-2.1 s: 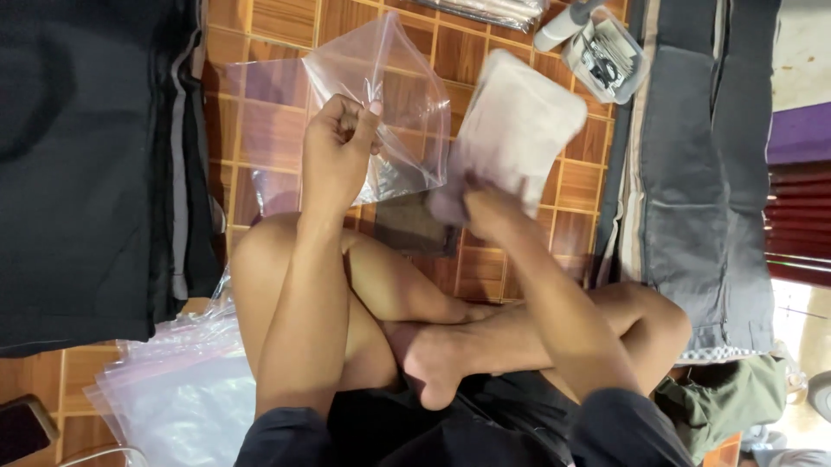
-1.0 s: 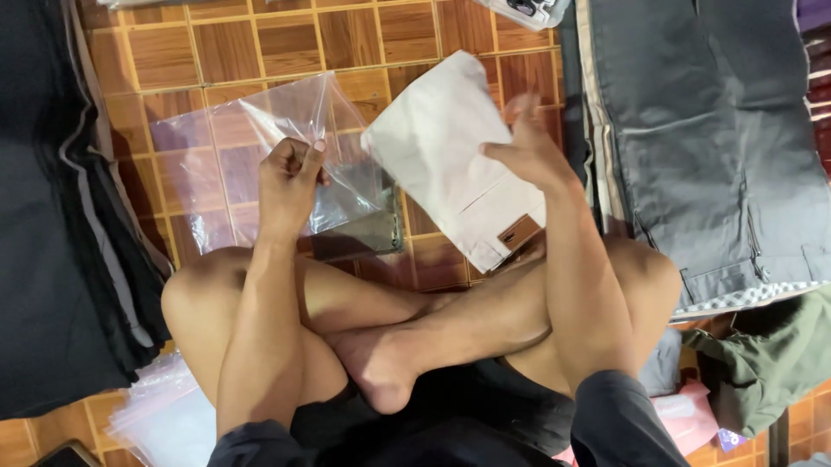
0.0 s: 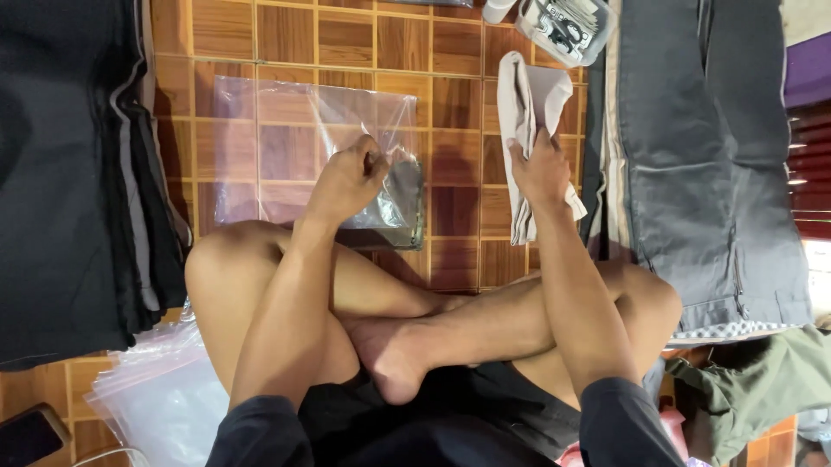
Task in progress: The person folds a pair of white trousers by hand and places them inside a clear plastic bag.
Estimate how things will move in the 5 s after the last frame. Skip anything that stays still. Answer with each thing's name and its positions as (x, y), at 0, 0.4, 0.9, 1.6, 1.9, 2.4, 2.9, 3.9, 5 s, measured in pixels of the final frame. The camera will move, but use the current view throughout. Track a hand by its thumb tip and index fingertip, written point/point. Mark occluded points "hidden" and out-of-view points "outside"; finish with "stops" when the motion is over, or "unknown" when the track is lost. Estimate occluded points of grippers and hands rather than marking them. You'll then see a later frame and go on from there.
folded white trousers: (535, 140) (483, 201) (427, 201) (421, 186) (422, 187) (427, 166) (422, 145) (375, 144) (411, 190)
clear plastic zip bag: (316, 153) (318, 145) (393, 137) (407, 105) (401, 105) (424, 131) (422, 127) (384, 141) (410, 187)
left hand: (387, 165)/(374, 169) (384, 166)/(385, 162) (461, 215)/(462, 203) (351, 150)/(417, 151) (355, 155)/(407, 151) (388, 155)/(426, 155) (384, 156)/(414, 160) (486, 227)/(486, 236) (366, 129)/(364, 146)
right hand: (510, 146)/(535, 137) (497, 219)/(483, 207) (434, 229)/(437, 216) (429, 280)/(431, 176) (455, 278)/(419, 210) (465, 244)/(422, 204) (446, 231)/(433, 193) (485, 170)/(471, 154) (495, 141)/(500, 148)

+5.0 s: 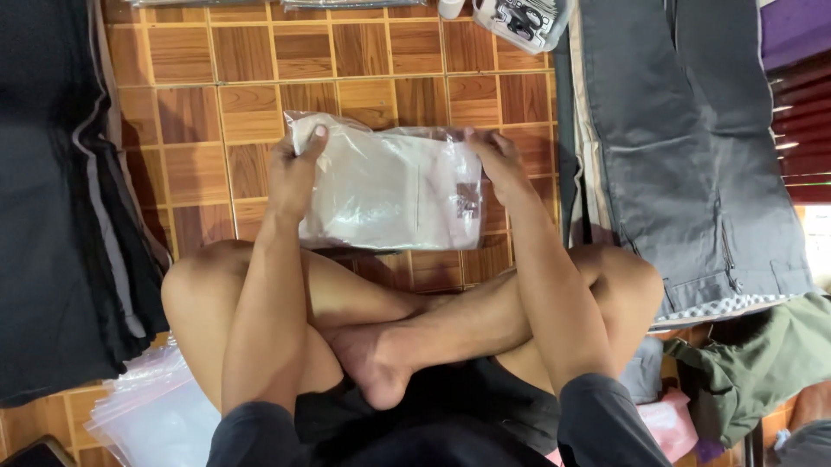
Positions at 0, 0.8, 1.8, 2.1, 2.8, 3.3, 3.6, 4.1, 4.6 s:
folded white trousers: (387, 185) (393, 175) (393, 158) (400, 148) stops
clear plastic zip bag: (387, 183) (396, 171) (393, 152) (401, 145) stops
white brand label card: hidden hidden hidden hidden hidden hidden (546, 20) (547, 99) (437, 131)
left hand: (327, 130)/(328, 147) (294, 124)/(287, 125) (363, 153)/(344, 119) (318, 147)/(302, 115) (287, 145)/(262, 108) (288, 150)/(262, 107) (293, 133)/(267, 101) (320, 134)/(314, 112) (308, 131)/(277, 107)
right hand: (468, 126)/(475, 133) (530, 112)/(517, 115) (438, 156)/(452, 119) (473, 139)/(472, 116) (548, 40)/(576, 20) (545, 47)/(592, 20) (564, 29)/(574, 26) (583, 101)/(570, 104) (486, 125)/(475, 130)

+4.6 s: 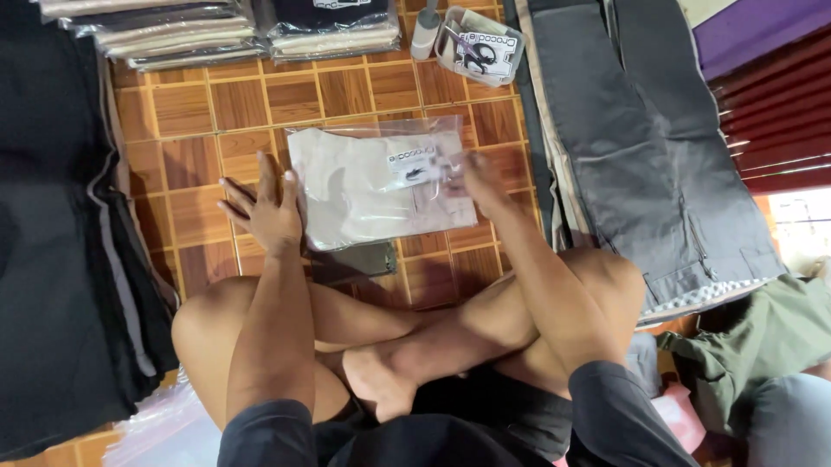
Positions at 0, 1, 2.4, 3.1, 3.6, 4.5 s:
folded white trousers: (380, 184) (385, 188) (411, 255) (405, 264) (406, 267) (370, 265)
clear plastic zip bag: (380, 182) (385, 180) (410, 247) (398, 260) (393, 264) (364, 261)
left hand: (293, 178)/(263, 159) (315, 181)/(287, 142) (343, 238)/(341, 243) (418, 257)/(397, 257) (399, 247)/(408, 252) (415, 236)/(417, 237)
right hand: (460, 156)/(452, 162) (436, 175)/(445, 158) (464, 208)/(463, 202) (418, 243)/(431, 198) (422, 240)/(429, 231) (431, 234)/(430, 219)

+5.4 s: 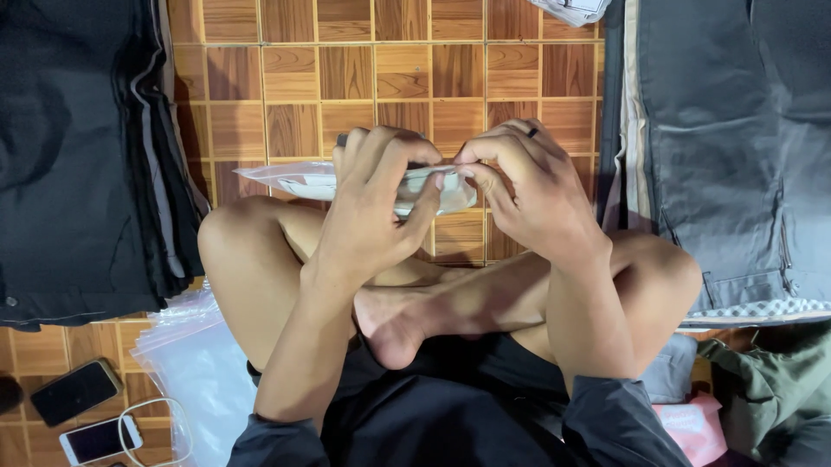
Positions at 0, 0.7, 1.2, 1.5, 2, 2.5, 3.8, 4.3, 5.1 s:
folded white trousers: (383, 188) (394, 189) (384, 192) (390, 191) (385, 199) (386, 197) (399, 198) (408, 201) (416, 202)
clear plastic zip bag: (377, 182) (387, 183) (379, 186) (383, 186) (380, 191) (381, 190) (394, 190) (402, 191) (413, 189)
left hand: (440, 172)/(441, 162) (442, 174)/(448, 167) (440, 175)/(442, 173) (440, 175)/(437, 175) (433, 176)/(440, 183) (434, 180)/(431, 181) (419, 175)/(423, 177) (422, 173)/(423, 171) (412, 171)/(413, 170)
right hand: (466, 158)/(462, 158) (462, 170)/(460, 174) (456, 178)/(454, 172) (458, 176)/(460, 178) (457, 185)/(456, 183) (452, 187)/(455, 181) (444, 179)/(440, 178) (443, 176)/(442, 175) (458, 171)/(453, 172)

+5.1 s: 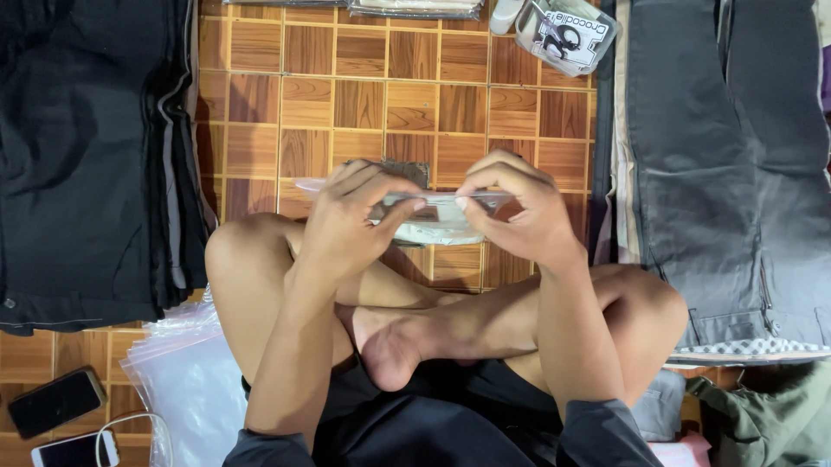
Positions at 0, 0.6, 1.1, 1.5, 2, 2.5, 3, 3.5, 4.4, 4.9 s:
folded white trousers: (423, 223) (430, 224) (438, 225) (441, 224) (440, 225) (445, 226) (446, 225) (454, 226) (458, 217) (452, 220)
clear plastic zip bag: (421, 211) (427, 213) (437, 213) (441, 214) (440, 215) (445, 216) (446, 215) (457, 217) (460, 208) (452, 211)
left hand: (421, 194)/(422, 194) (439, 208)/(436, 196) (448, 192)/(442, 200) (440, 200)/(441, 199) (441, 197)/(445, 201) (454, 202)/(450, 205) (438, 200)/(435, 201) (451, 199)/(444, 206) (395, 193)/(395, 186) (408, 203)/(399, 191)
right hand: (463, 198)/(459, 198) (468, 195)/(465, 200) (467, 196)/(460, 194) (470, 196)/(473, 199) (473, 202)/(477, 200) (468, 207)/(464, 201) (477, 202)/(481, 207) (476, 201)/(478, 205) (518, 187)/(506, 191) (506, 188)/(495, 190)

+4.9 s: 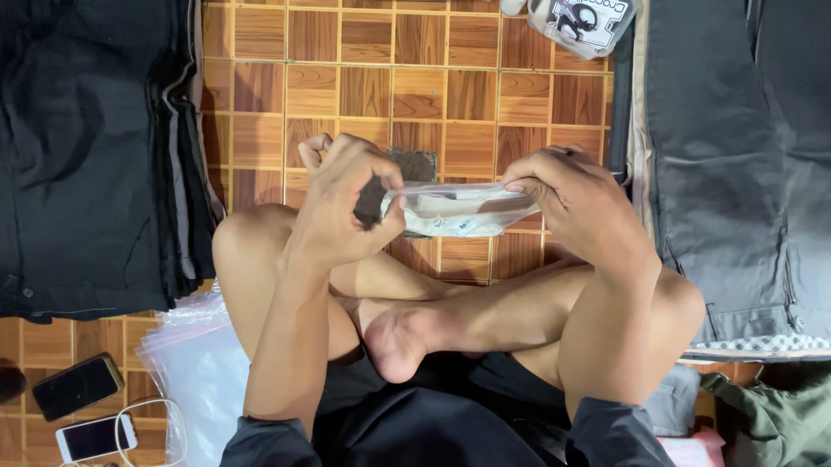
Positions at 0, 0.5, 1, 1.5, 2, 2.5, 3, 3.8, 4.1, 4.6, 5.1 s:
left hand: (411, 196)/(402, 184) (408, 188)/(409, 187) (409, 192)/(407, 187) (412, 189)/(409, 188) (417, 193)/(413, 190) (420, 195)/(417, 186) (418, 192)/(421, 189) (414, 183)/(416, 179) (416, 181)/(417, 178) (419, 184)/(419, 181) (423, 182)/(425, 183)
right hand: (514, 179)/(503, 181) (507, 180)/(497, 186) (506, 179)/(497, 184) (500, 183)/(496, 186) (496, 186)/(492, 190) (495, 185)/(488, 187) (486, 188)/(484, 188) (467, 176)/(466, 178) (462, 176)/(461, 179) (457, 177)/(456, 178) (451, 183)/(449, 182)

